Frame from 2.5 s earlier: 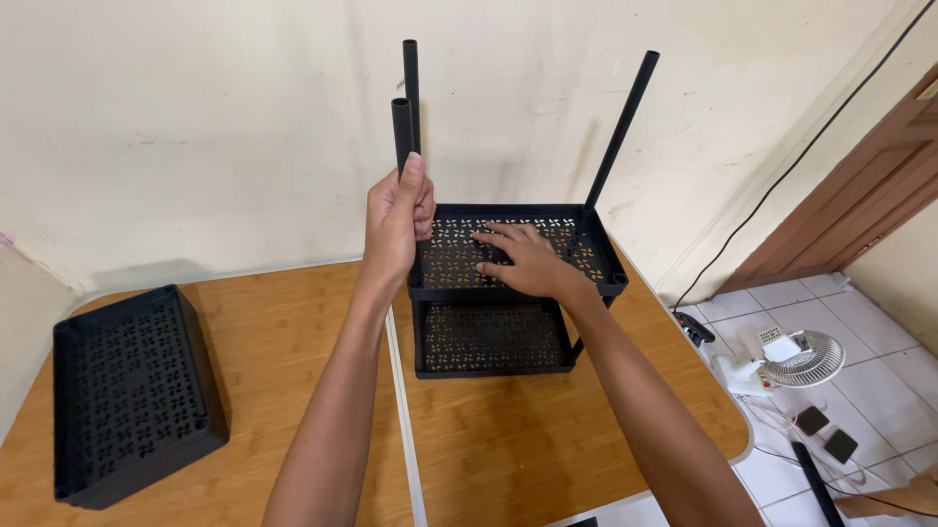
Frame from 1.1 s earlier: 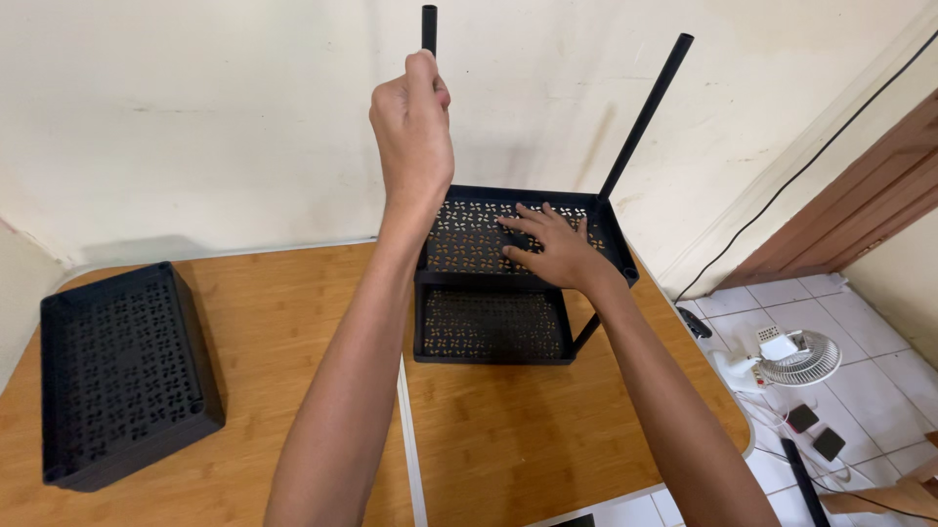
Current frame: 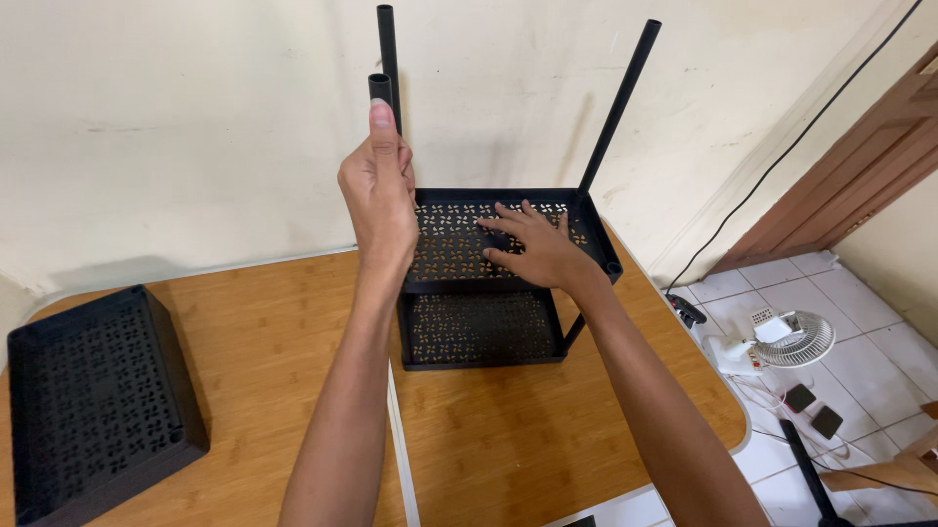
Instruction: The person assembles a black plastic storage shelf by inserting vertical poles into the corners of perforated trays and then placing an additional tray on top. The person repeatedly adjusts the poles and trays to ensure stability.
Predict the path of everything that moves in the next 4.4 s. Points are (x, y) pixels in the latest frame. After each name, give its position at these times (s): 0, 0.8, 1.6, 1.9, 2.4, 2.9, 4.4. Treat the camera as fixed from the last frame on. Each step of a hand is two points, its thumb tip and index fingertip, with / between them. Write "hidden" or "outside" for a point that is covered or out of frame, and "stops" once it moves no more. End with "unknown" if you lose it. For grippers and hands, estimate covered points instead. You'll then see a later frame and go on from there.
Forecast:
black two-tier plastic shelf: (495, 266) (495, 266) (495, 266) (495, 266) (495, 266) (495, 266) (524, 270)
black plastic pole: (388, 187) (383, 184) (381, 187) (382, 185) (380, 189) (378, 183) (450, 217)
left hand: (376, 111)/(402, 179) (372, 149)/(402, 204) (385, 161)/(411, 204) (365, 155)/(387, 216) (391, 189)/(410, 220) (372, 186)/(386, 235) (431, 132)/(458, 179)
right hand: (485, 256)/(481, 223) (484, 254)/(479, 221) (484, 254)/(481, 222) (483, 255)/(480, 223) (483, 255)/(480, 222) (480, 254)/(477, 222) (434, 260)/(438, 248)

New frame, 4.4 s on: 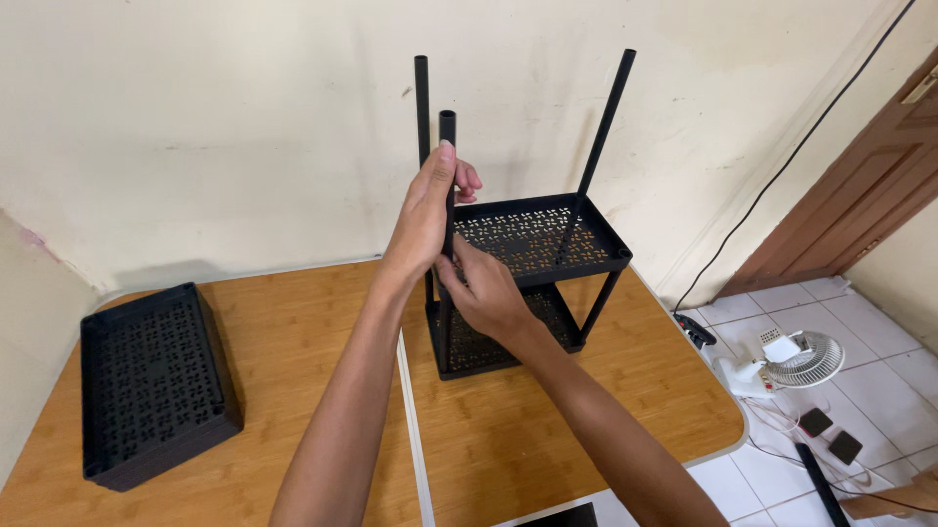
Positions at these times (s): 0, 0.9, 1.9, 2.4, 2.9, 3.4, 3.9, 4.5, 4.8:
black two-tier plastic shelf: (520, 269) (499, 259) (481, 254) (501, 293) (501, 309) (488, 282) (481, 276) (485, 272) (487, 271)
black plastic pole: (447, 205) (587, 203) (570, 195) (462, 275) (462, 275) (462, 275) (462, 275) (394, 191) (388, 196)
left hand: (438, 146)/(461, 187) (455, 199)/(466, 225) (456, 202)/(446, 245) (410, 214)/(389, 250) (400, 205)/(406, 211) (412, 156)/(415, 175) (407, 158)/(394, 163) (391, 238)/(397, 222) (403, 255)/(407, 229)
right hand: (440, 259)/(444, 249) (551, 232)/(555, 224) (534, 214)/(562, 252) (573, 224)/(572, 196) (584, 233)/(574, 193) (584, 242)/(560, 200) (494, 253)/(501, 232) stops

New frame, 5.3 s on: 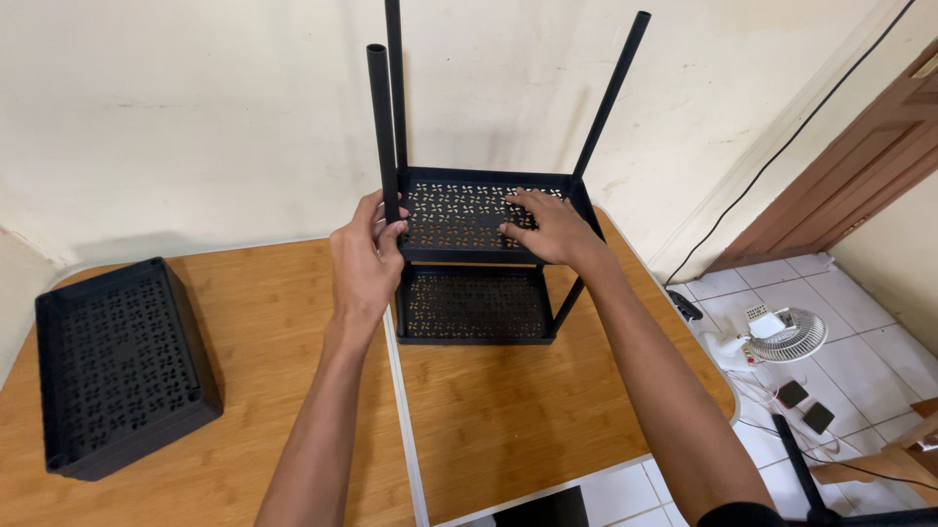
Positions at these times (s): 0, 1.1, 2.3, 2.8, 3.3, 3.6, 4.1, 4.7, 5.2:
black two-tier plastic shelf: (487, 242) (487, 242) (487, 242) (467, 253) (366, 257) (343, 263) stops
black plastic pole: (387, 158) (382, 151) (379, 161) (353, 156) (175, 177) (132, 206) (125, 213) (126, 216) (119, 220)
left hand: (389, 223)/(393, 188) (378, 31)/(391, 94) (364, 38)/(380, 111) (356, 116)/(377, 152) (157, 129)/(210, 174) (99, 157)/(162, 197) (83, 120)/(153, 185) (82, 169)/(160, 202) (49, 169)/(123, 234)
right hand: (501, 227)/(511, 197) (505, 233)/(512, 201) (502, 237)/(513, 204) (520, 212)/(541, 196) (424, 201)/(426, 187) (394, 215)/(398, 197) (355, 240)/(352, 209) stops

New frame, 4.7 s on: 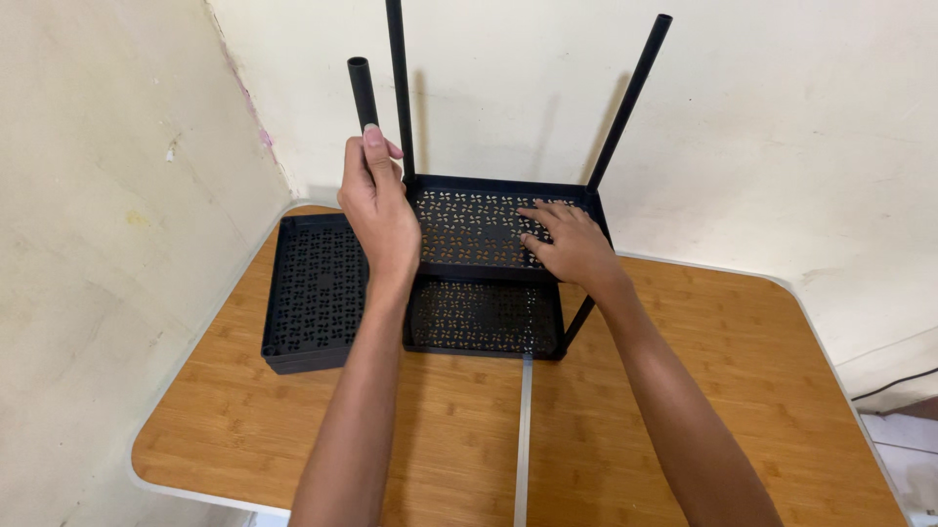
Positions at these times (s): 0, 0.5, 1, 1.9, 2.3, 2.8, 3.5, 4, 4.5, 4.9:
black plastic pole: hidden hidden hidden hidden hidden hidden (322, 269) (307, 259) (264, 225) (210, 98)
left hand: (372, 133)/(404, 168) (349, 128)/(371, 186) (378, 148)/(402, 195) (357, 33)/(388, 115) (354, 45)/(355, 115) (313, 115)/(357, 123) (232, 295)/(236, 274) (236, 305)/(243, 279) (229, 259)/(233, 250) (172, 181)/(221, 166)
right hand: (523, 236)/(525, 210) (518, 236)/(520, 210) (524, 233)/(524, 207) (525, 237)/(524, 210) (524, 234)/(524, 211) (479, 238)/(465, 231) (325, 321)/(320, 292) (317, 303)/(324, 264) (268, 267)/(283, 265) (201, 204)/(217, 193)

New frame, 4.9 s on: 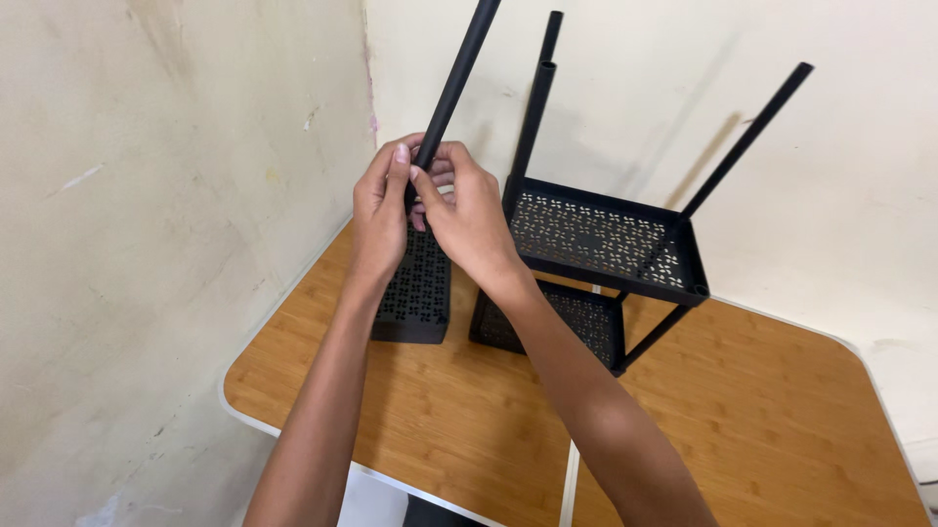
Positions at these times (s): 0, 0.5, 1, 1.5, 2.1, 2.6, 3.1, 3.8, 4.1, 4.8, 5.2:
black plastic pole: (454, 85) (718, 101) (809, 197) (796, 206) (809, 209) (817, 211) (817, 213) (822, 208) (829, 214) (813, 209) (821, 211)
left hand: (399, 148)/(429, 143) (651, 177)/(677, 134) (656, 240)/(656, 233) (632, 250)/(619, 225) (667, 242)/(665, 217) (680, 259)/(665, 228) (685, 260)/(668, 228) (674, 245)/(657, 229) (661, 254)/(649, 233) (647, 238)/(637, 228) (645, 236)/(638, 226)
right hand: (413, 172)/(422, 164) (668, 156)/(664, 153) (766, 243)/(757, 238) (752, 256)/(751, 248) (760, 255)/(753, 254) (893, 104)/(827, 149) (908, 103)/(878, 154) (903, 113)/(876, 138) (921, 112)/(863, 147) (886, 110)/(862, 154) (923, 105)/(865, 153)

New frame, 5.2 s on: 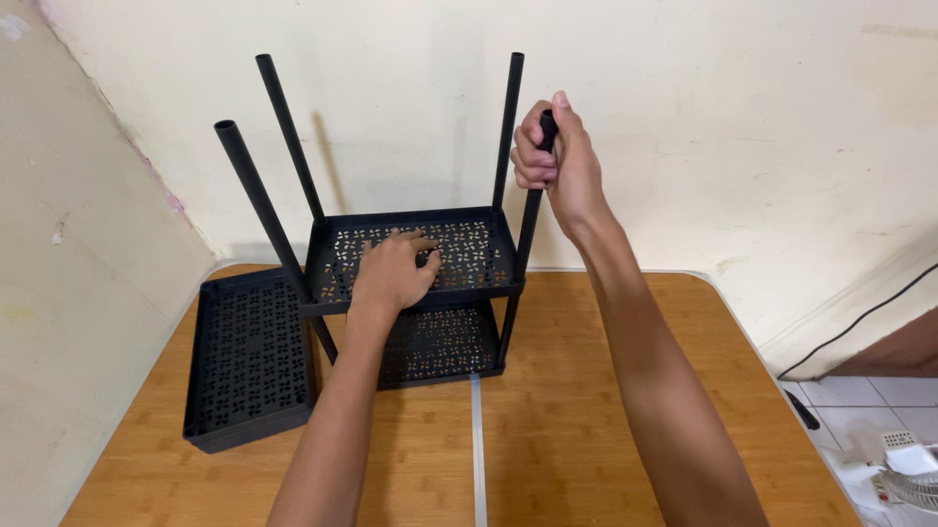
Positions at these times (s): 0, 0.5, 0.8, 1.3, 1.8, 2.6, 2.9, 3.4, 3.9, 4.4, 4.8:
black plastic pole: (270, 220) (270, 220) (270, 220) (270, 220) (270, 220) (270, 220) (270, 220) (264, 244) (277, 248) (276, 257) (274, 263)
black plastic pole: (532, 205) (534, 205) (538, 204) (534, 202) (529, 207) (527, 213) (522, 221) (530, 214) (535, 216) (544, 221) (552, 227)
left hand: (434, 256)/(431, 246) (433, 251)/(427, 249) (433, 252)/(426, 252) (436, 254)/(427, 253) (435, 253)/(427, 254) (357, 216)/(340, 186) (300, 186)/(249, 156) (216, 118)/(261, 176) (221, 130)/(256, 187) (220, 133)/(240, 196) (226, 137)/(224, 198)
right hand: (565, 92)/(545, 143) (519, 189)/(510, 219) (515, 196)/(545, 227) (557, 139)/(529, 169) (554, 108)/(546, 153) (547, 110)/(561, 149) (540, 114)/(554, 152) (548, 108)/(525, 122) (567, 108)/(536, 150) (578, 109)/(571, 156) (584, 115)/(596, 163)

